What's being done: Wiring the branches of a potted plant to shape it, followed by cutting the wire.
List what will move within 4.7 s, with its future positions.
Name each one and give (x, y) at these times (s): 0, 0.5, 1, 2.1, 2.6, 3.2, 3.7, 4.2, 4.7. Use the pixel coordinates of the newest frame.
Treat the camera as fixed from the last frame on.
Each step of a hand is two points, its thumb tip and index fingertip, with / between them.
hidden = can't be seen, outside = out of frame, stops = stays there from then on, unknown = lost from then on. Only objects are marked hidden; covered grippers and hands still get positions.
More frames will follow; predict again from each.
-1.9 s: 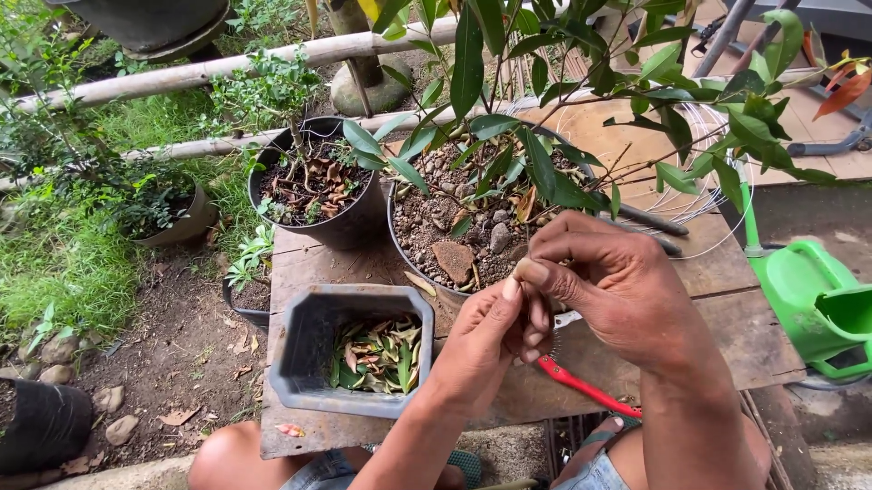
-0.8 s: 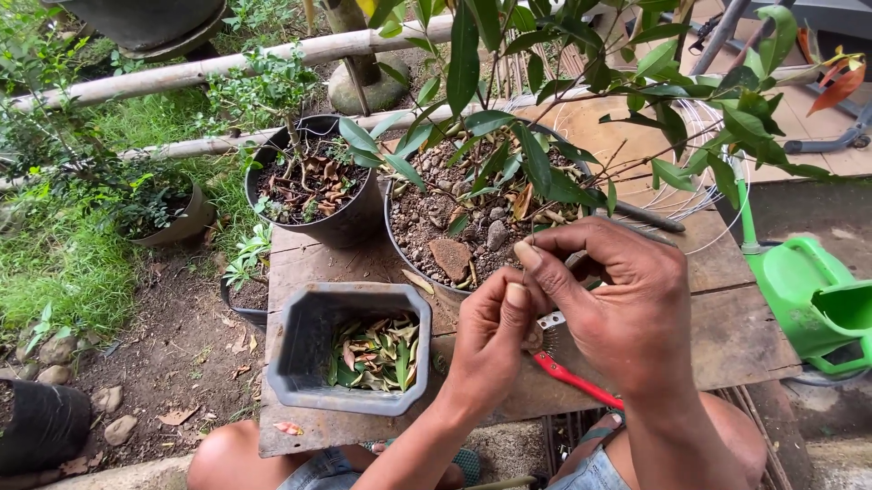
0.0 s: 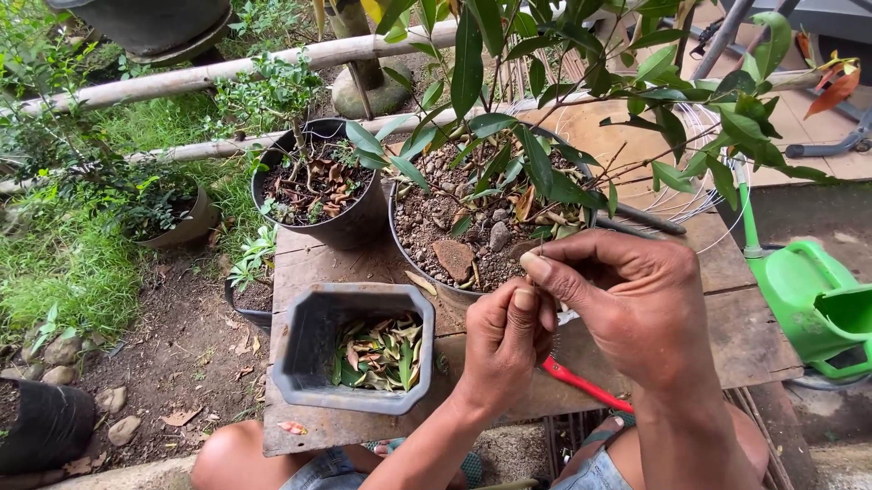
left hand: (527, 292)/(548, 329) (527, 301)/(545, 341) (536, 321)/(549, 359) (530, 313)/(560, 321) (519, 309)/(545, 311) (528, 320)/(548, 312) (517, 285)/(536, 316) (517, 292)/(534, 320) (502, 304)/(528, 324)
right hand: (526, 267)/(533, 257) (540, 267)/(547, 258) (546, 241)/(556, 224) (537, 251)/(538, 237) (526, 263)/(527, 262) (536, 252)/(536, 256) (521, 258)/(523, 260) (530, 256)/(533, 254) (531, 248)/(532, 248)

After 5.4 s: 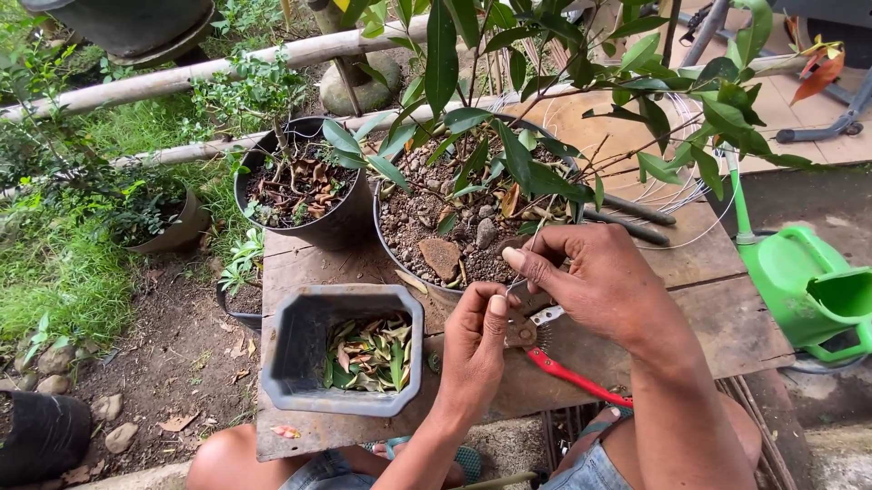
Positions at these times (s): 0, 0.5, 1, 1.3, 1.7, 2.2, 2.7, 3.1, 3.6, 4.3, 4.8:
short piece of thin silver wire: (520, 278) (517, 280) (516, 280) (520, 285) (520, 297) (516, 294) (522, 287) (531, 292) (516, 283) (519, 280) (528, 284)
left hand: (500, 298)/(515, 303) (503, 301)/(515, 314) (502, 299)/(523, 293) (503, 304)/(523, 322) (511, 319)/(526, 347) (504, 311)/(528, 346) (508, 314)/(519, 353) (520, 330)/(522, 373) (506, 297)/(530, 323) (511, 305)/(536, 327) (522, 311)/(547, 343)
right hand: (505, 255)/(525, 286) (505, 257)/(526, 296) (504, 265)/(519, 300) (511, 276)/(518, 307) (511, 279)/(527, 315) (500, 288)/(517, 310) (521, 254)/(517, 273) (525, 262)/(517, 273) (509, 271)/(502, 271) (519, 245)/(522, 238) (524, 244)/(530, 229)

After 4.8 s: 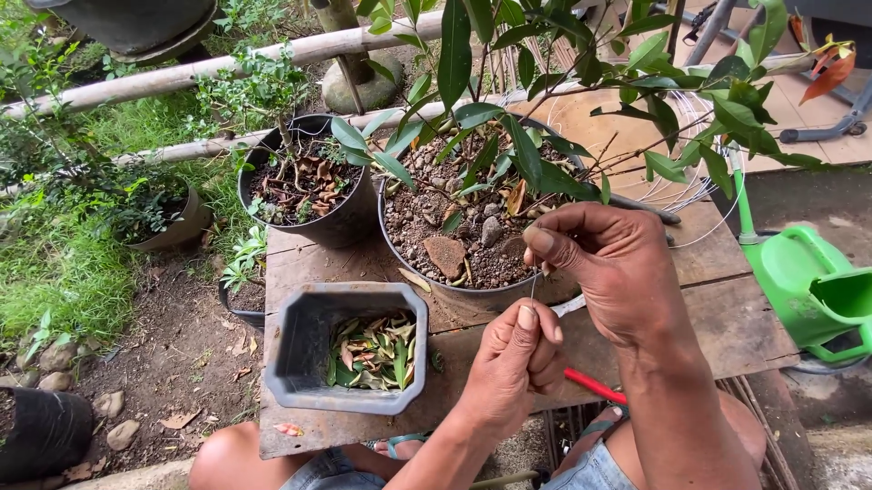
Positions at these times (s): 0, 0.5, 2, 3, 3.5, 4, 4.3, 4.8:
short piece of thin silver wire: (534, 282) (498, 274) (470, 308) (475, 310) (462, 312) (465, 304) (477, 310) (476, 279)
left hand: (527, 309)/(552, 341) (518, 299)/(526, 298) (473, 311)/(460, 305) (470, 309)/(463, 309) (447, 306)/(442, 318) (456, 311)/(456, 296) (472, 314)/(456, 321) (462, 290)/(459, 315)
right hand: (530, 242)/(536, 227) (499, 252)/(487, 239) (484, 312)/(477, 301) (491, 308)/(494, 304) (482, 313)/(484, 312) (487, 314)/(481, 296) (491, 312)/(483, 303) (480, 274)/(468, 270)

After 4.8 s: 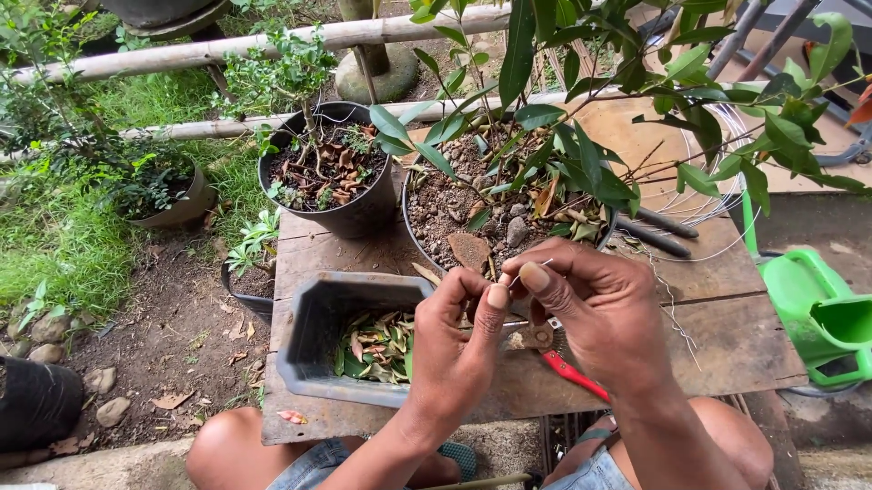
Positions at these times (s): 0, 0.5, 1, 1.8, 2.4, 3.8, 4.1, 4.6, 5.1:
short piece of thin silver wire: (516, 279) (517, 288) (529, 300) (521, 304) (515, 308) (535, 308) (543, 304) (535, 312) (524, 294)
left hand: (501, 288)/(493, 314) (502, 297)/(508, 308) (521, 307)/(530, 336) (517, 310)/(529, 324) (476, 288)/(520, 292) (528, 319)/(536, 340) (541, 317)/(542, 337) (525, 326)/(536, 345) (524, 305)/(532, 305)
right hand: (524, 274)/(508, 269) (534, 275)/(520, 275) (538, 280)/(528, 280) (524, 293)/(525, 281) (522, 267)/(528, 254) (534, 299)/(541, 288) (537, 289)/(544, 286) (531, 278)/(540, 275) (522, 278)/(528, 271)

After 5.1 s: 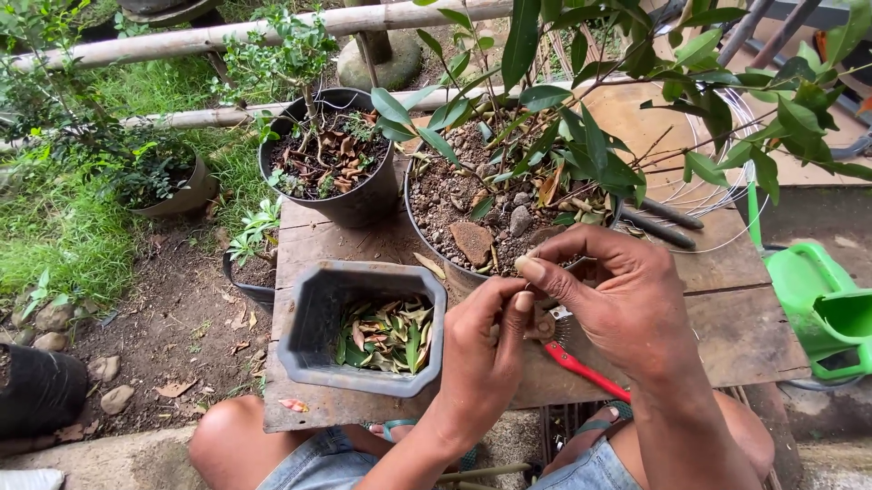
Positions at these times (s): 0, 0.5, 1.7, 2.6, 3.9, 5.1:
short piece of thin silver wire: (526, 283) (522, 290) (466, 282) (469, 304) (461, 280) (451, 283)
left hand: (526, 294)/(535, 294) (515, 300)/(539, 315) (440, 265)/(456, 264) (457, 300)/(449, 296) (413, 257)/(430, 262) (423, 285)/(430, 285)
right hand: (524, 267)/(531, 260) (523, 266)/(526, 259) (504, 315)/(505, 311) (491, 322)/(485, 312) (492, 301)/(487, 294) (489, 285)/(500, 285)

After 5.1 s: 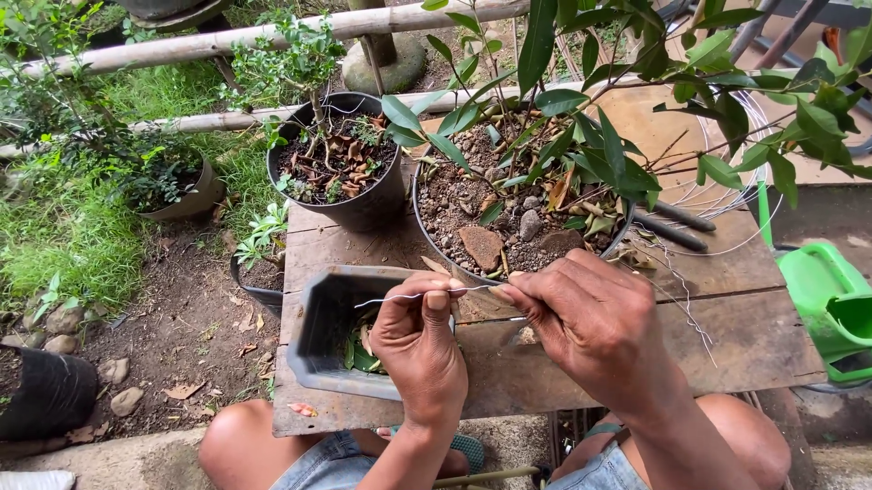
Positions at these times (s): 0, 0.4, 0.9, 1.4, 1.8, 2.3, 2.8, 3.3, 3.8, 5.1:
short piece of thin silver wire: (463, 290) (473, 274) (484, 279) (473, 266) (470, 276) (472, 257) (480, 263) (487, 272) (518, 251) (636, 214)
left hand: (435, 292)/(441, 292) (405, 276)/(410, 267) (410, 276)/(414, 269) (378, 279)/(394, 258) (369, 266)/(395, 274) (389, 282)/(399, 240) (394, 272)/(409, 263) (394, 273)/(411, 272) (414, 272)/(428, 262) (608, 265)/(607, 230)
right hand: (503, 292)/(514, 292) (545, 288)/(545, 267) (556, 296)/(554, 272) (565, 273)/(570, 256) (565, 280)/(564, 265) (580, 264)/(585, 253) (591, 265)/(596, 252) (604, 269)/(607, 258) (638, 262)/(646, 219) (671, 234)/(662, 240)

